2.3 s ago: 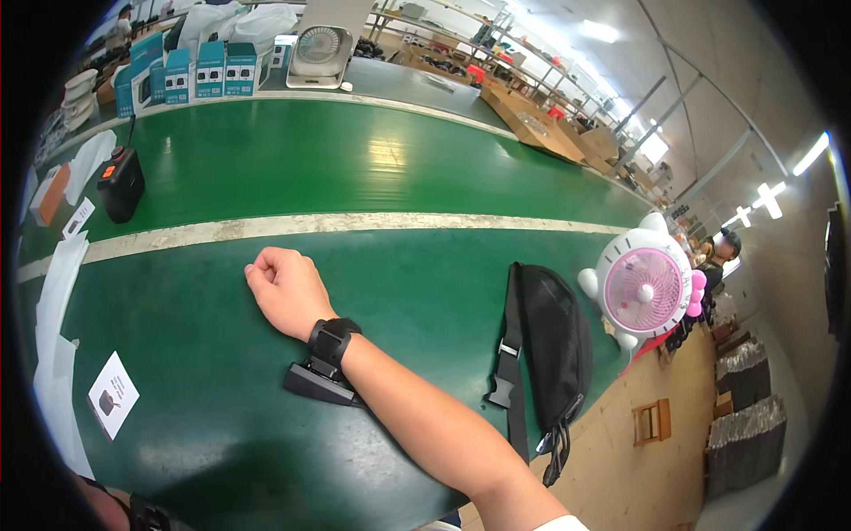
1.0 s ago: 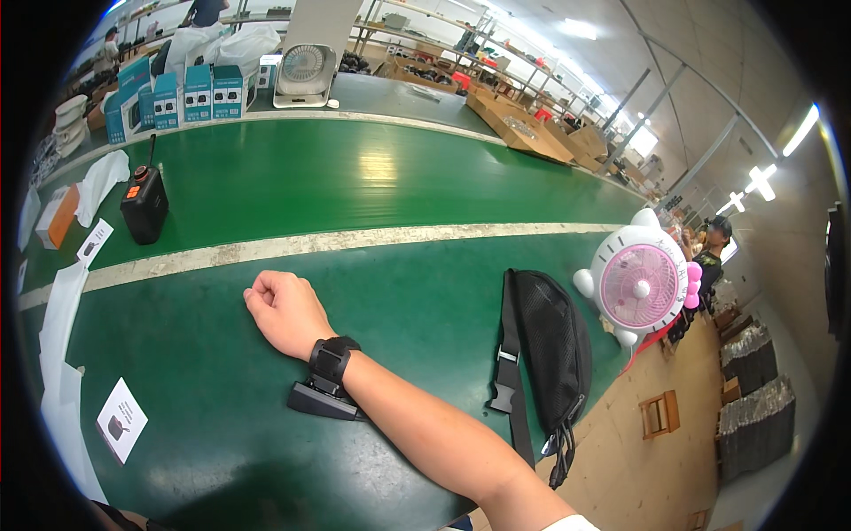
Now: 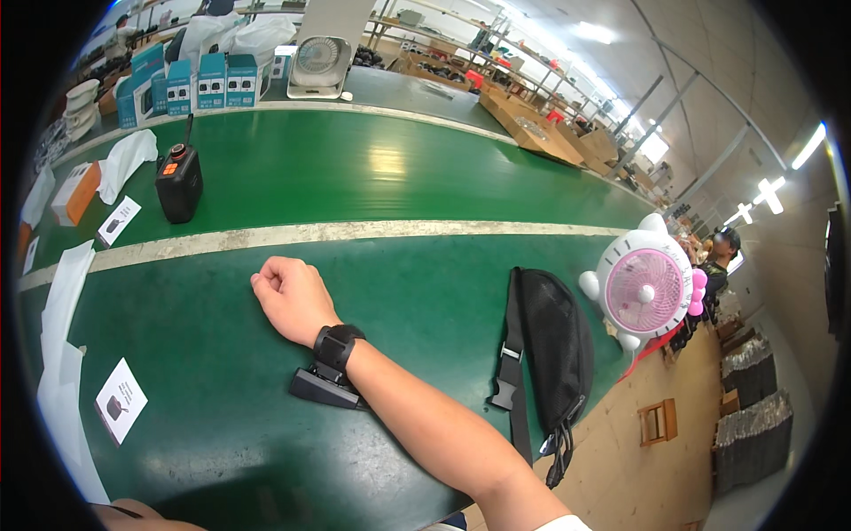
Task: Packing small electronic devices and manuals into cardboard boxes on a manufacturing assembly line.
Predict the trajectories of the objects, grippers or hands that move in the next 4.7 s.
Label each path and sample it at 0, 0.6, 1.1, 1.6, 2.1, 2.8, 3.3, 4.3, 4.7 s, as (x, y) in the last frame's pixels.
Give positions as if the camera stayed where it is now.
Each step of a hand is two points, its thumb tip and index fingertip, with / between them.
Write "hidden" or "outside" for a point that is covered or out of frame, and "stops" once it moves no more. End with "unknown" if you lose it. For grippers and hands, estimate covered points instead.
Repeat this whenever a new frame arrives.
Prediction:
black portable speaker: (178, 183) (178, 183) (178, 183) (178, 183) (178, 183) (253, 172) (294, 250) (332, 306) (423, 365)
white protective bag: (126, 159) (126, 159) (126, 159) (126, 159) (126, 159) (126, 159) (172, 144) (205, 363) (256, 338)
right hand: (260, 277)/(271, 291) (259, 281)/(266, 290) (277, 265)/(285, 280) (275, 271)/(283, 288) (267, 269)/(274, 286) (235, 175)/(281, 126) (302, 267)/(302, 199) (345, 333)/(353, 272) (545, 436)/(418, 226)

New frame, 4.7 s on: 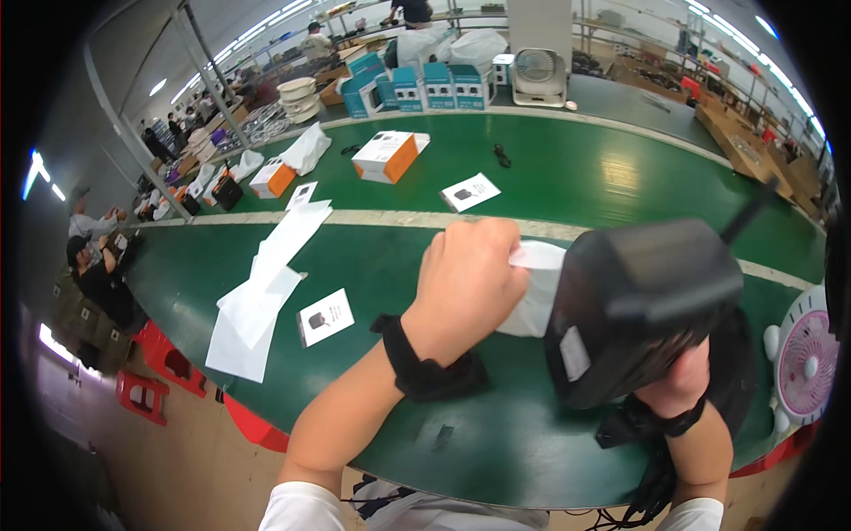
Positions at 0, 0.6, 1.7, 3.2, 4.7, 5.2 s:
black portable speaker: (638, 308) (580, 321) hidden hidden hidden hidden
white protective bag: (532, 285) (455, 244) (636, 210) (619, 248) hidden hidden
white and orange product box: (386, 155) (386, 155) (386, 155) (528, 219) (598, 162) (512, 156)
left hand: (499, 253)/(496, 249) (593, 245)/(583, 256) (682, 282)/(649, 217) (513, 263)/(496, 246) (343, 359)/(332, 333) (302, 223)/(301, 227)
right hand: (686, 355)/(649, 232) (558, 339)/(579, 268) (690, 259)/(661, 229) (671, 240)/(640, 217) (592, 165)/(590, 153) (332, 212)/(342, 205)

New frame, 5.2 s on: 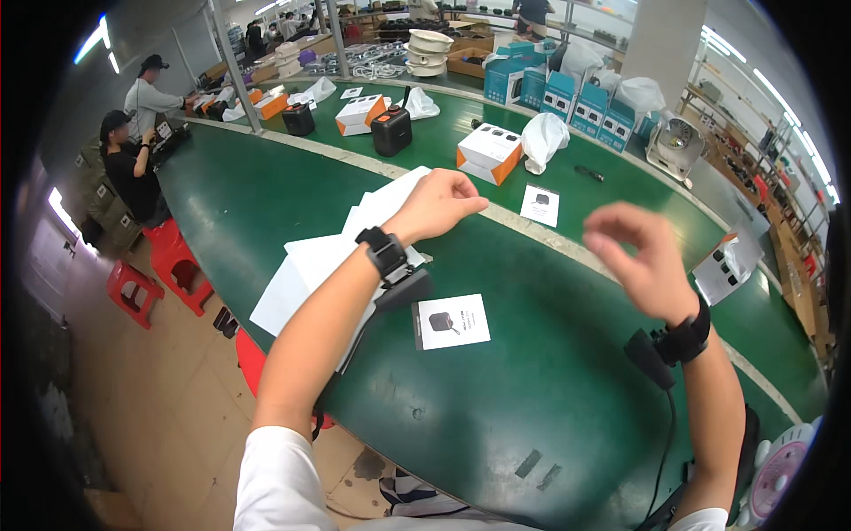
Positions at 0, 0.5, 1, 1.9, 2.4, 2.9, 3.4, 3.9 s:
white and orange product box: (488, 153) (508, 153) (535, 178) (609, 228) stops
white protective bag: (544, 138) (544, 138) (569, 150) (396, 179) (365, 103) (427, 131) (658, 368) (713, 404)
black portable speaker: (391, 130) (391, 130) (391, 130) (427, 145) (442, 152) (534, 129) (744, 332) (730, 431)
left hand: (482, 204)/(471, 205) (517, 179)/(513, 142) (532, 227)/(531, 186) (408, 147)/(412, 143) (337, 107)/(351, 110) (411, 133)/(416, 142) (635, 272)/(630, 294) (735, 395)/(739, 408)
right hand: (594, 238)/(594, 232) (557, 190)/(565, 178) (577, 162)/(584, 164) (507, 284)/(504, 260) (452, 137)/(430, 119) (533, 135)/(543, 119) (739, 393)/(776, 287) (698, 424)/(739, 377)

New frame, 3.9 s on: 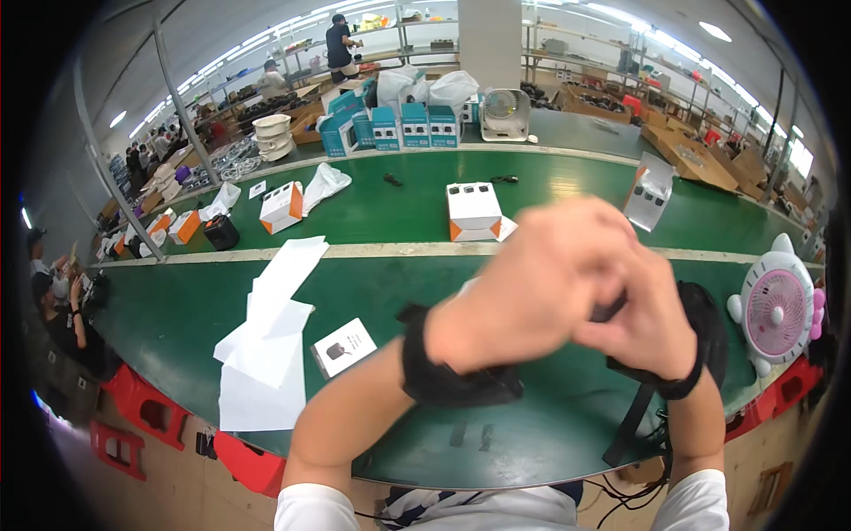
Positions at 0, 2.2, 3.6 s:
white and orange product box: (473, 211) hidden (603, 268)
white protective bag: (469, 285) hidden (607, 251)
left hand: (581, 274)/(588, 281) (601, 318)/(580, 307) (525, 244)/(501, 244)

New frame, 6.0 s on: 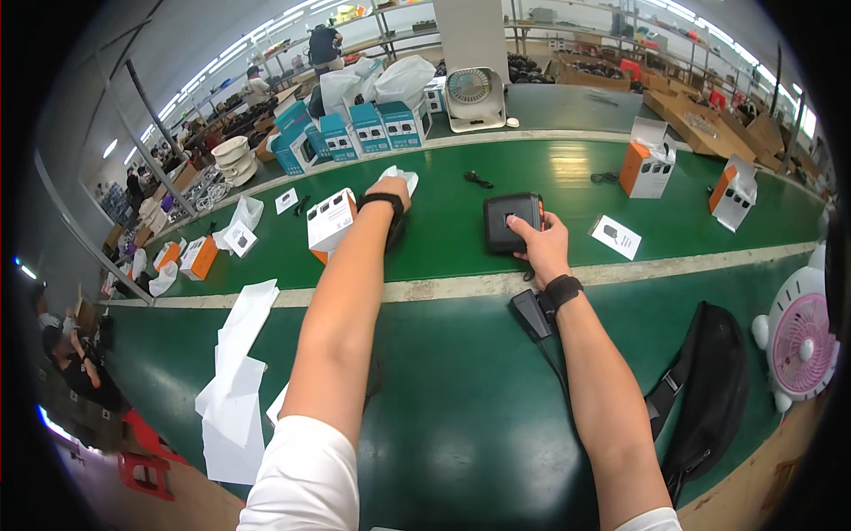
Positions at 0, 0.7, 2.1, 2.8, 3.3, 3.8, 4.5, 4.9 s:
black portable speaker: (512, 223) (377, 256) hidden hidden hidden hidden hidden hidden
white protective bag: (399, 181) (341, 368) (187, 261) (410, 154) (414, 167) (260, 312) (244, 313) (217, 330)
white and orange product box: (331, 223) (331, 223) (331, 223) (376, 221) (356, 253) (352, 321) (353, 347) (335, 350)
left hand: (403, 203)/(396, 194) (337, 312)/(363, 257) (297, 255)/(296, 201) (384, 205)/(349, 205) (363, 263)/(337, 243) (366, 345)/(330, 306) (361, 344)/(337, 328) (351, 345)/(315, 315)
right hand: (510, 218)/(524, 214) (402, 352)/(439, 129) (418, 191)/(413, 135) (525, 132)/(516, 119) (513, 139)/(470, 138) (355, 182)/(385, 187) (345, 204)/(360, 206) (307, 303)/(305, 286)

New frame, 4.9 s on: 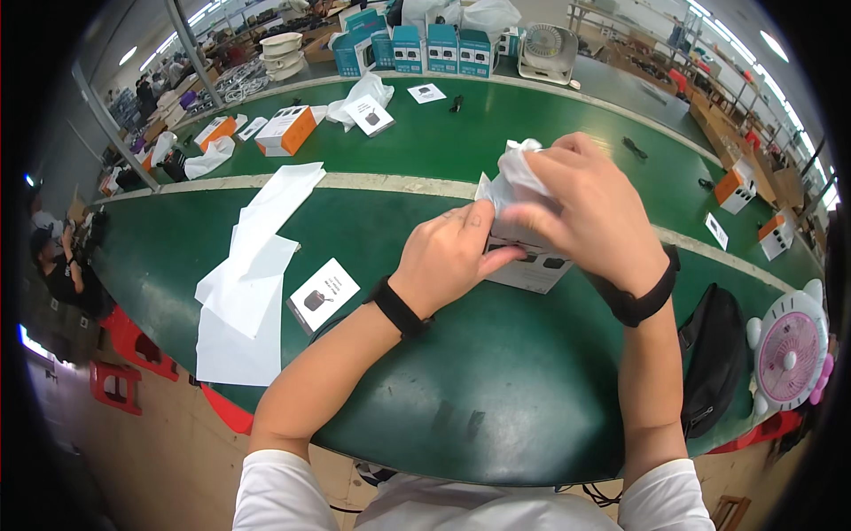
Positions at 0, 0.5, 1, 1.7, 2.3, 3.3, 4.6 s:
white protective bag: (521, 179) (519, 206) (544, 199) (470, 166) (431, 161) (364, 141) hidden
white and orange product box: (529, 258) (530, 248) (526, 251) (463, 230) (427, 217) (367, 194) (496, 113)
white and orange product box: (286, 130) (286, 130) (286, 130) (286, 130) (286, 130) (286, 130) (317, 129)
left hand: (516, 257)/(490, 212) (505, 261)/(486, 210) (518, 238)/(510, 177) (442, 148)/(441, 147) (370, 114)/(370, 121) (344, 117)/(335, 139) (322, 125)/(294, 110)
right hand: (536, 191)/(541, 170) (539, 255)/(541, 214) (584, 219)/(591, 201) (481, 198)/(506, 169) (456, 178)/(470, 159) (388, 203)/(399, 203) (434, 176)/(448, 172)

